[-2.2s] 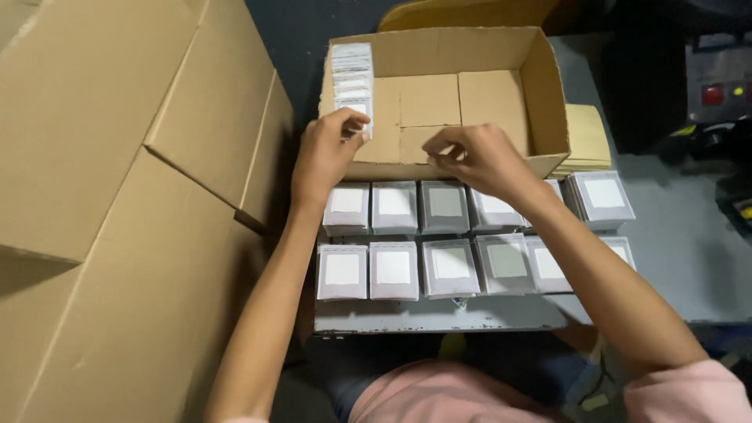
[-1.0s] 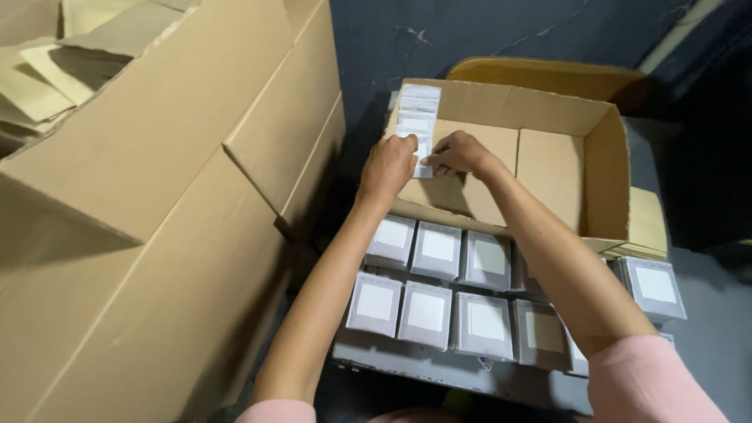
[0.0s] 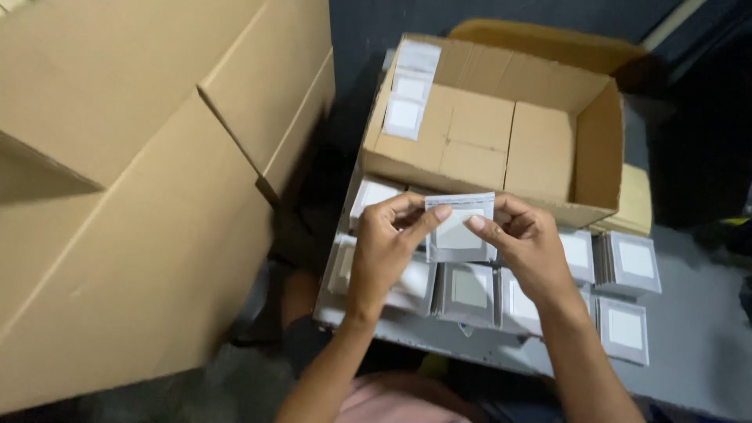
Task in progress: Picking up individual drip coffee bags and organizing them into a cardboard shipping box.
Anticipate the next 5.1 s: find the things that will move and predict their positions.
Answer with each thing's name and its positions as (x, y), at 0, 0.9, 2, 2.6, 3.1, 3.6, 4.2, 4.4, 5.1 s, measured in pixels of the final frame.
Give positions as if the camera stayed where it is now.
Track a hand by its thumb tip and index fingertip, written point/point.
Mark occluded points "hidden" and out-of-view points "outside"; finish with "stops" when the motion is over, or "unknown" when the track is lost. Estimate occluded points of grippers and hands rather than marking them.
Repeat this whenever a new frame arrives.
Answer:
white drip coffee bag: (459, 228) (476, 296) (504, 300) (502, 274) (503, 296) (470, 297) (493, 280) (492, 279) (486, 314)
left hand: (449, 210)/(445, 213) (466, 270)/(465, 284) (489, 302)/(487, 288) (493, 288)/(480, 272) (472, 280)/(475, 249) (475, 283)/(461, 236) (482, 297)/(460, 235) (479, 295)/(462, 242) (488, 306)/(479, 291)
right hand: (470, 218)/(472, 217) (511, 262)/(489, 263) (491, 314)/(503, 285) (503, 291)/(516, 268) (512, 297)/(524, 298) (495, 300)/(514, 263) (497, 299)/(506, 272) (503, 297)/(509, 272) (505, 300)/(500, 304)

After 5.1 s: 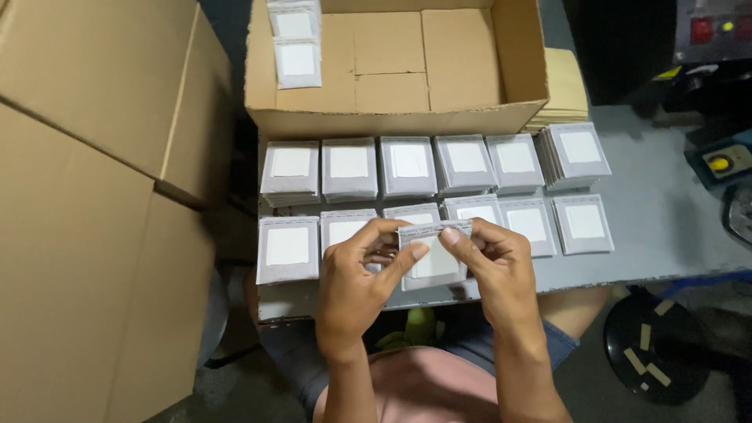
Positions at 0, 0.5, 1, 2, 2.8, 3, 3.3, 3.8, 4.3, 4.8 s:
white drip coffee bag: (435, 254) (432, 219) (553, 158) (517, 159) (511, 159) stops
left hand: (424, 247)/(412, 232) (428, 254)/(404, 230) (420, 248)/(409, 222) (411, 241)/(401, 216) (399, 243)/(389, 216) (383, 227)/(381, 205) (322, 112)/(333, 105) (297, 48)/(296, 36) (291, 58)/(290, 51) (290, 53)/(291, 44)
right hand: (449, 232)/(446, 239) (446, 235)/(463, 200) (576, 165)/(597, 140) (533, 161)/(546, 154) (551, 161)/(549, 157) (543, 155)/(541, 156) (491, 103)/(490, 94) (365, 44)/(360, 28) (314, 76)/(317, 39) (326, 68)/(307, 50)

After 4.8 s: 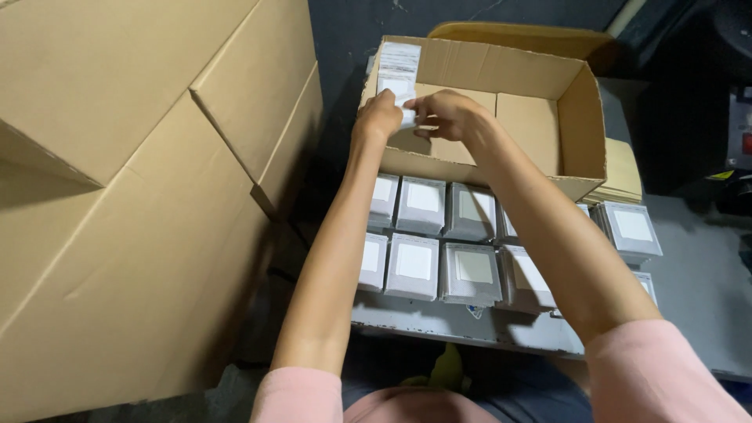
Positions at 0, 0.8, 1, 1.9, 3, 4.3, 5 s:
white drip coffee bag: (403, 115) (461, 170) (488, 236) (515, 265) (493, 295) (505, 291) (488, 277)
left hand: (392, 107)/(392, 101) (447, 151)/(441, 156) (478, 212)/(473, 220) (473, 265)/(471, 255) (477, 274)/(473, 290) (482, 285)/(473, 264) (474, 278)/(468, 292)
right hand: (419, 123)/(405, 107) (505, 189)/(489, 153) (491, 222)/(491, 219) (515, 273)/(519, 265) (508, 274)/(519, 245) (490, 303)/(499, 241) (491, 301)/(493, 268)

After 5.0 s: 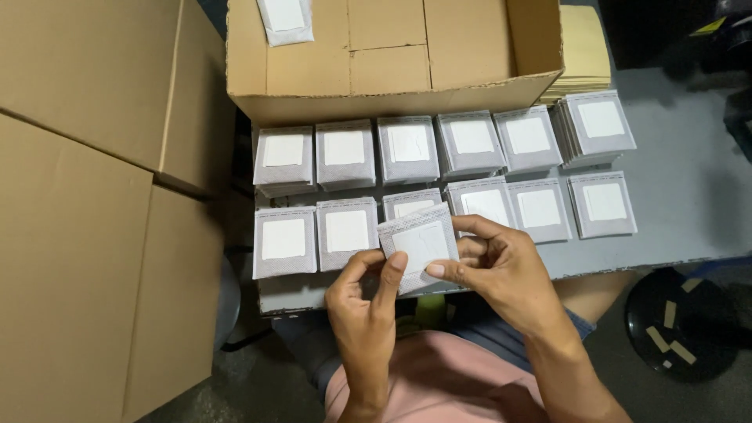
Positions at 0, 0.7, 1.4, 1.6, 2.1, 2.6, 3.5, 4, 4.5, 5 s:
white drip coffee bag: (419, 247) (445, 240) (483, 231) (541, 175) (533, 137) (529, 138) (531, 138) (524, 137) stops
left hand: (400, 256)/(402, 268) (434, 248)/(424, 254) (475, 242)/(462, 244) (476, 251)/(468, 234) (461, 255)/(454, 243) (462, 265)/(458, 249) (462, 272)/(457, 256) (427, 263)/(415, 229) (358, 144)/(338, 105) (270, 25)/(262, 1)
right hand: (431, 270)/(432, 225) (473, 259)/(484, 243) (514, 248)/(528, 203) (573, 188)/(595, 164) (556, 144)/(574, 130) (558, 147)/(575, 134) (522, 175)/(538, 152) (522, 178)/(538, 153) (584, 99)/(586, 112) (391, 64)/(379, 51)

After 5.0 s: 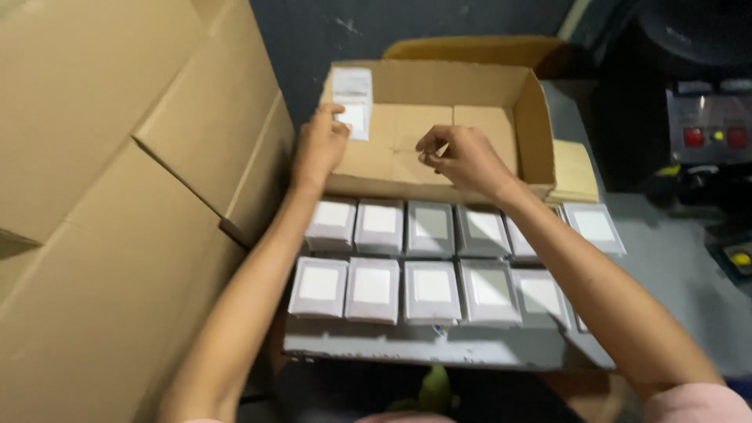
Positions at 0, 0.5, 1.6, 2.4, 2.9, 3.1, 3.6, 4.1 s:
white drip coffee bag: (353, 119) (350, 120) (358, 111) (399, 220) (459, 243) (446, 264) (420, 253) (435, 292)
left hand: (345, 126)/(343, 112) (347, 125)/(334, 107) (338, 112)/(336, 91) (387, 200)/(386, 194) (439, 289)/(427, 284) (435, 277)/(428, 274) (402, 261)/(406, 268) (412, 279)/(396, 244)
right hand: (428, 161)/(421, 152) (383, 148)/(380, 129) (367, 114)/(373, 109) (408, 193)/(405, 196) (483, 214)/(475, 218) (462, 238)/(456, 242) (447, 268)/(437, 254) (471, 302)/(444, 296)

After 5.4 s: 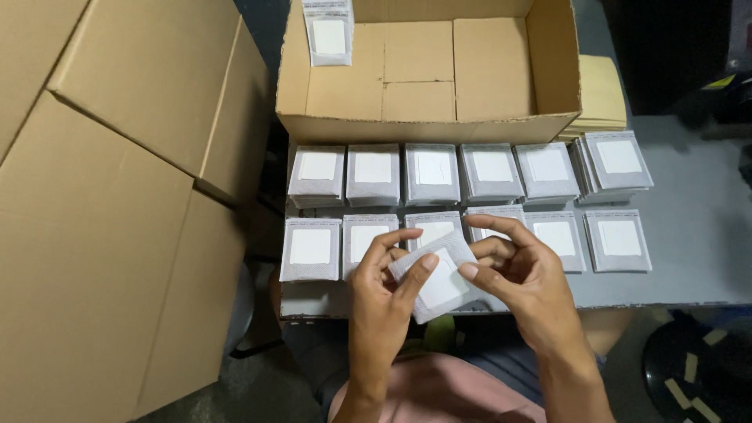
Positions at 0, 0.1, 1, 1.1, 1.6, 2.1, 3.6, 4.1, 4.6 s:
white drip coffee bag: (437, 277) (442, 278) (460, 279) (463, 278) (476, 269) (580, 174) (545, 172) stops
left hand: (433, 258)/(422, 235) (437, 260)/(421, 228) (441, 265)/(421, 229) (447, 265)/(427, 227) (475, 286)/(445, 254) (474, 285)/(466, 278) (480, 311)/(476, 287) (358, 163)/(356, 155) (346, 82)/(349, 73)
right hand: (462, 268)/(466, 221) (462, 267)/(468, 226) (490, 281)/(499, 233) (489, 282)/(501, 248) (504, 277)/(521, 235) (603, 174)/(624, 162) (574, 183)/(583, 161) (568, 118)/(569, 101) (407, 82)/(409, 69)

